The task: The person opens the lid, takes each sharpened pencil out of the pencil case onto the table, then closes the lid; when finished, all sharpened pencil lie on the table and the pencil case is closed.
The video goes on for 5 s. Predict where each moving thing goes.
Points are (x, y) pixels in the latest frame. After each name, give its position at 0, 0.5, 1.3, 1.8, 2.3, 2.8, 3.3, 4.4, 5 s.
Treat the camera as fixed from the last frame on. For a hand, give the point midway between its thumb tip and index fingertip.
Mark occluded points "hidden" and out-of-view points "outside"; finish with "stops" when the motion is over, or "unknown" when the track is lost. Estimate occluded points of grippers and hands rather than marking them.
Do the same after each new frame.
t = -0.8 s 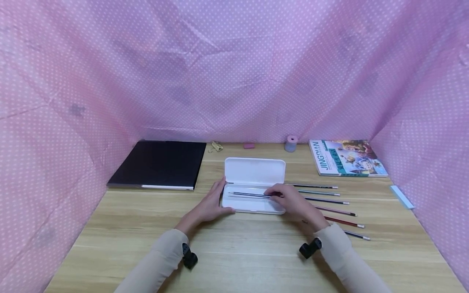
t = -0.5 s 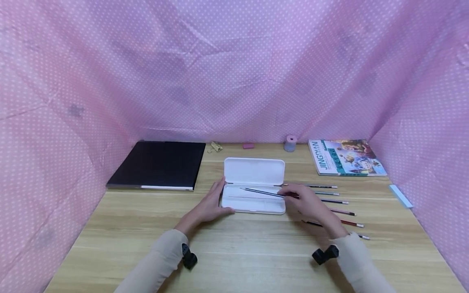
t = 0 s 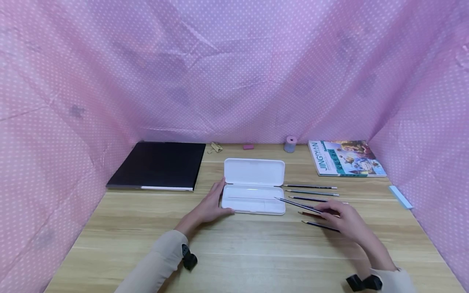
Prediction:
dark blue striped pencil: (306, 207) (332, 233) (337, 240) (338, 239) (333, 235) stops
red striped pencil: (253, 199) (253, 199) (253, 199) (253, 199) (253, 199) (253, 199) (253, 199) (274, 197) (317, 227)
right hand: (318, 214) (346, 241) (352, 248) (351, 245) (311, 214) (265, 200) (259, 201) (283, 202) (327, 233)

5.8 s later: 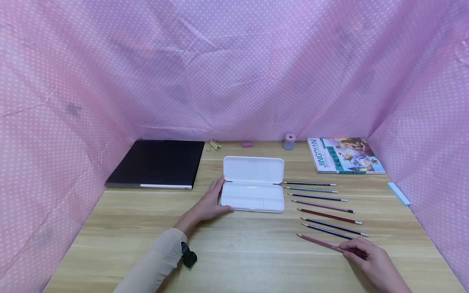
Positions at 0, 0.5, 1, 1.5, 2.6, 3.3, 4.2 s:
left hand: (227, 192) (227, 192) (227, 193) (226, 191) (223, 167) (224, 171) (228, 193)
right hand: (343, 253) (344, 253) (341, 235) (303, 187) (283, 166) (283, 176) (278, 196)

